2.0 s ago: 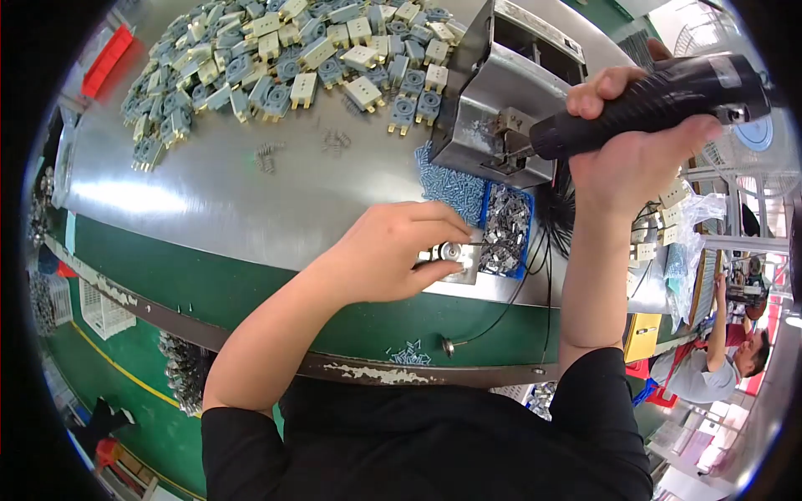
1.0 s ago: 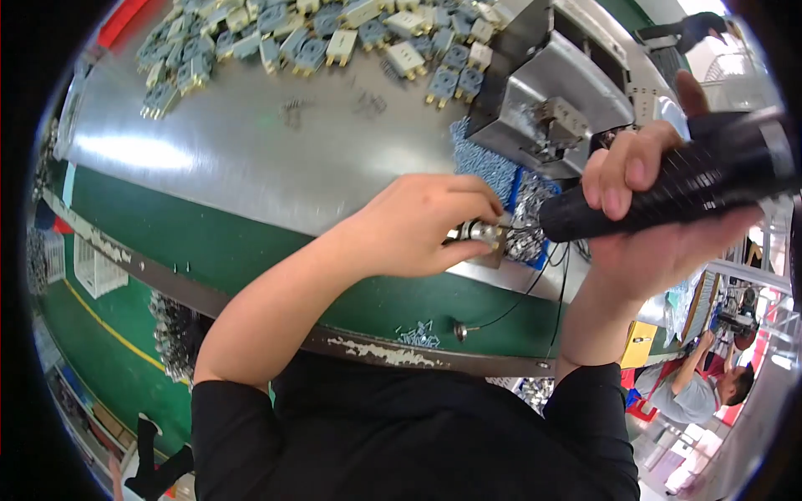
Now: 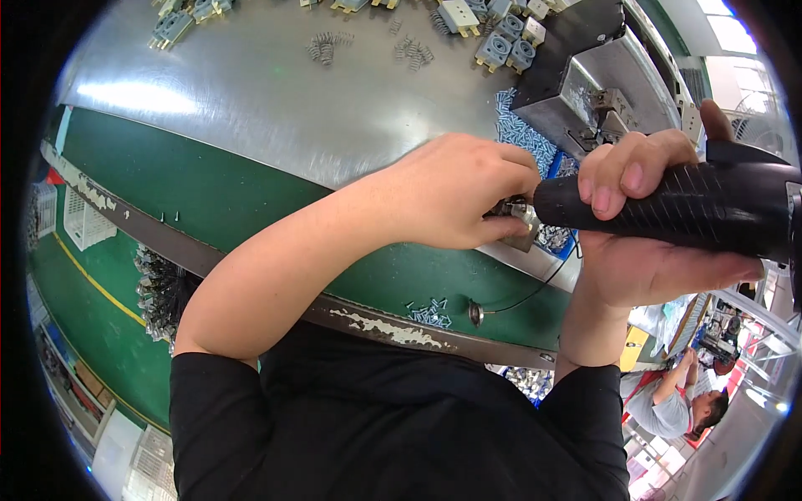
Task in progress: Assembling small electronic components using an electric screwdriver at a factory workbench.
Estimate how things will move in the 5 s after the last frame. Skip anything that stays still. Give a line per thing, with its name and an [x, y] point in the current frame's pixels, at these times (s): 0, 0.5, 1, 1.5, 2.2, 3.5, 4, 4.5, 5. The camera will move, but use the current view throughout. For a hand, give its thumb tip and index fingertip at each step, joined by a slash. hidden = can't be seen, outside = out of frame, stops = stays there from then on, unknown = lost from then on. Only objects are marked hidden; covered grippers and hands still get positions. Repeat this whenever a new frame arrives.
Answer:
black electric screwdriver: [677, 207] [670, 206] [667, 206] [666, 224] [707, 156] [721, 160] stops
grey and cream thermostat housing: [514, 210] [514, 213] [514, 213] [510, 207] [513, 215] [489, 219] [709, 254] [714, 213] [714, 213]
round metal capsule with black lead: [516, 204] [518, 208] [518, 207] [515, 202] [517, 211] [501, 221] hidden hidden hidden
round metal capsule with black lead: [546, 357] [546, 357] [546, 357] [546, 357] [546, 357] [546, 357] [546, 357] [545, 364] [522, 217]
left hand: [517, 230]/[519, 201] [518, 229]/[525, 202] [518, 231]/[522, 205] [514, 229]/[508, 200] [510, 229]/[541, 198] [495, 237]/[514, 188] [483, 346]/[519, 319] [483, 346]/[505, 327] [530, 274]/[555, 168]
right hand: [757, 328]/[697, 81] [753, 337]/[700, 81] [751, 340]/[698, 87] [723, 352]/[697, 139] [761, 209]/[704, 101] [514, 240]/[541, 221] [705, 223]/[717, 245] [560, 324]/[563, 312] [569, 215]/[579, 208]

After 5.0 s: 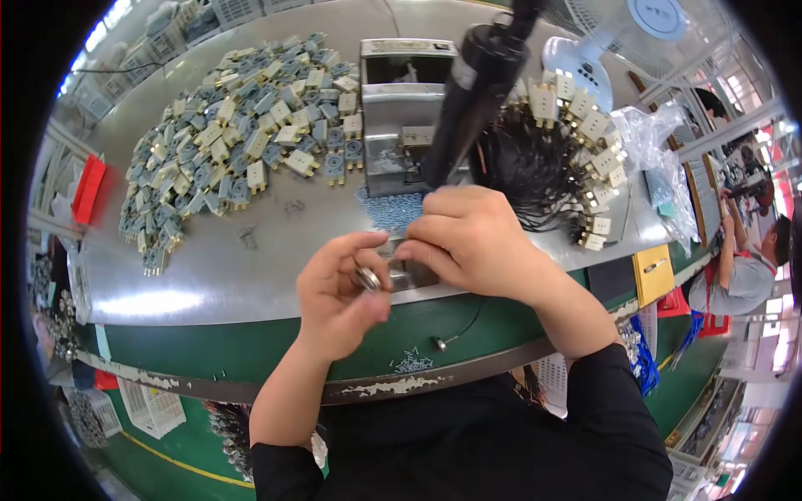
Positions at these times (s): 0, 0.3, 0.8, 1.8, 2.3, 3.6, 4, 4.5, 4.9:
round metal capsule with black lead: [367, 278] [350, 272] [344, 268] [389, 305] [378, 289] [375, 254] [375, 243] [385, 260] [388, 260]
left hand: [391, 307]/[374, 233] [373, 280]/[356, 256] [368, 275]/[356, 246] [396, 334]/[397, 296] [404, 322]/[369, 287] [362, 254]/[391, 254] [388, 250]/[385, 234] [392, 267]/[406, 265] [402, 283]/[403, 260]
right hand: [410, 250]/[419, 237] [387, 269]/[385, 259] [407, 264]/[401, 254] [412, 288]/[421, 280] [399, 280]/[408, 273] [417, 253]/[381, 235] [409, 258]/[372, 232] [413, 256]/[377, 249] [416, 267]/[385, 225]

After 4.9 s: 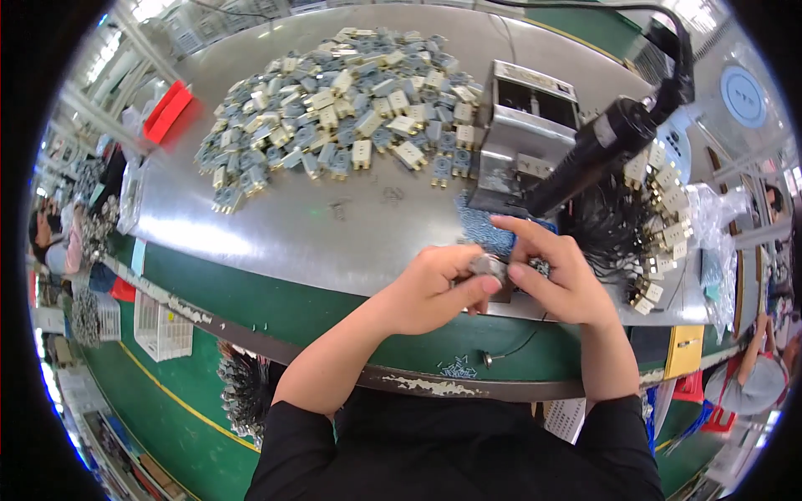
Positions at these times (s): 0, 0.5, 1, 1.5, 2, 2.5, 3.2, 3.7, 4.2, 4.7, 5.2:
round metal capsule with black lead: [489, 268] [530, 309] [543, 271] [542, 270] [559, 284] [600, 267] [606, 274] [555, 303] [534, 309] [499, 268] [493, 277]
grey and cream thermostat housing: hidden [247, 182] [325, 255] [430, 263] [492, 277] [491, 276] [491, 276] [490, 275] [489, 276] [496, 275] [487, 279]
left hand: [497, 293]/[500, 273] [262, 195]/[253, 177] [327, 261]/[307, 243] [433, 276]/[435, 248] [491, 292]/[498, 271] [485, 245]/[496, 230] [482, 241]/[492, 230] [490, 287]/[496, 269] [493, 294]/[497, 268] [501, 285]/[510, 253] [495, 292]/[501, 264]
right hand: [511, 282]/[495, 237] [545, 280]/[545, 269] [552, 266]/[550, 250] [547, 261]/[549, 247] [545, 258]/[542, 249] [559, 245]/[550, 231] [559, 249]/[550, 241] [549, 282]/[543, 273] [554, 311]/[546, 302] [520, 275]/[513, 266] [520, 278]/[515, 268]

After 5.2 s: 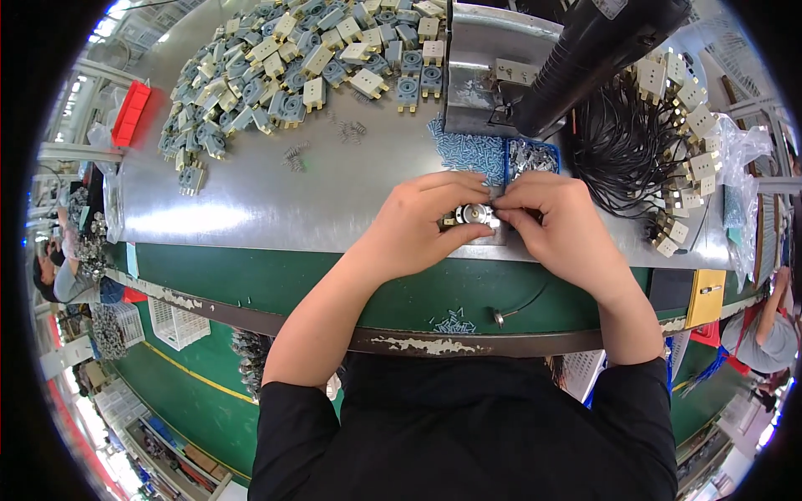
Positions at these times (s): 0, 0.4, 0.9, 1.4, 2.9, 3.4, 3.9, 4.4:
black electric screwdriver: [591, 53] [591, 53] [591, 53] [591, 53] [619, 10] [615, 6] [596, 136] [566, 145]
right hand: [509, 213]/[501, 201] [513, 219]/[502, 208] [517, 200]/[503, 189] [507, 197]/[494, 164] unknown

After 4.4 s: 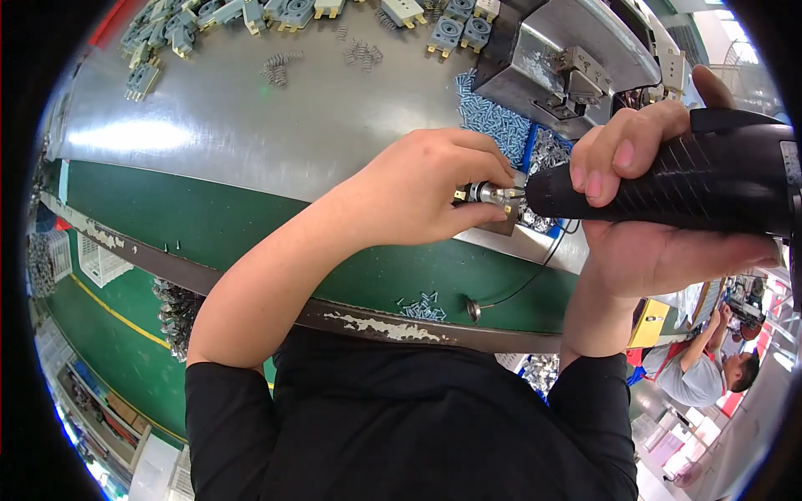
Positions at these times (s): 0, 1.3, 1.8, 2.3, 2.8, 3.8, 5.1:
black electric screwdriver: [674, 182] [725, 89] [712, 75] [708, 155] [660, 148] [657, 181] [669, 96]
round metal capsule with black lead: [491, 192] [479, 193] [482, 193] [489, 191] [490, 193] [484, 187] [693, 245]
grey and cream thermostat housing: [485, 195] [493, 196] [498, 192] [484, 195] [471, 199] [468, 196] [712, 259]
left hand: [496, 216]/[504, 186] [487, 216]/[497, 186] [486, 216]/[499, 185] [491, 210]/[500, 182] [496, 218]/[498, 189] [496, 216]/[495, 187] [466, 330]/[485, 304]

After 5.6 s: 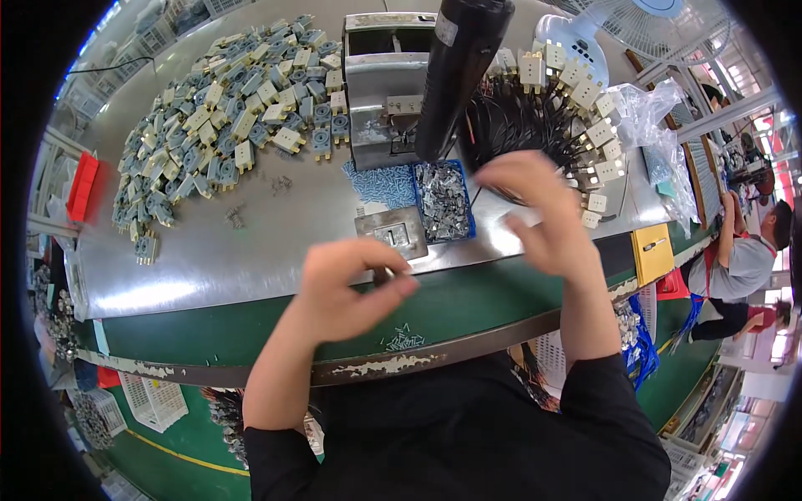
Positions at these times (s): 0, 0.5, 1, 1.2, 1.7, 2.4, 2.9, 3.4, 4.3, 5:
round metal capsule with black lead: [382, 276] [355, 221] [356, 240] [371, 221] [402, 244] [412, 261] [386, 234] [388, 218] [444, 222] [458, 209]
grey and cream thermostat housing: [321, 142] [321, 142] [321, 142] [321, 142] [321, 142] [321, 142] [321, 142] [321, 142] [296, 130] [340, 254]
left hand: [408, 287]/[400, 273] [359, 232]/[358, 213] [368, 253]/[356, 237] [386, 241]/[381, 218] [401, 247]/[421, 232] [423, 278]/[419, 261] [376, 230]/[395, 223] [402, 224]/[392, 208] [332, 162]/[326, 138] [300, 253]/[341, 205]
right hand: [506, 217]/[498, 182] [390, 237]/[385, 228] [407, 240]/[401, 230] [414, 231]/[409, 223] [425, 245]/[432, 234] [414, 264]/[431, 249] [422, 234]/[390, 217] [430, 237]/[396, 207] [454, 214]/[449, 202] [455, 206]/[455, 195]

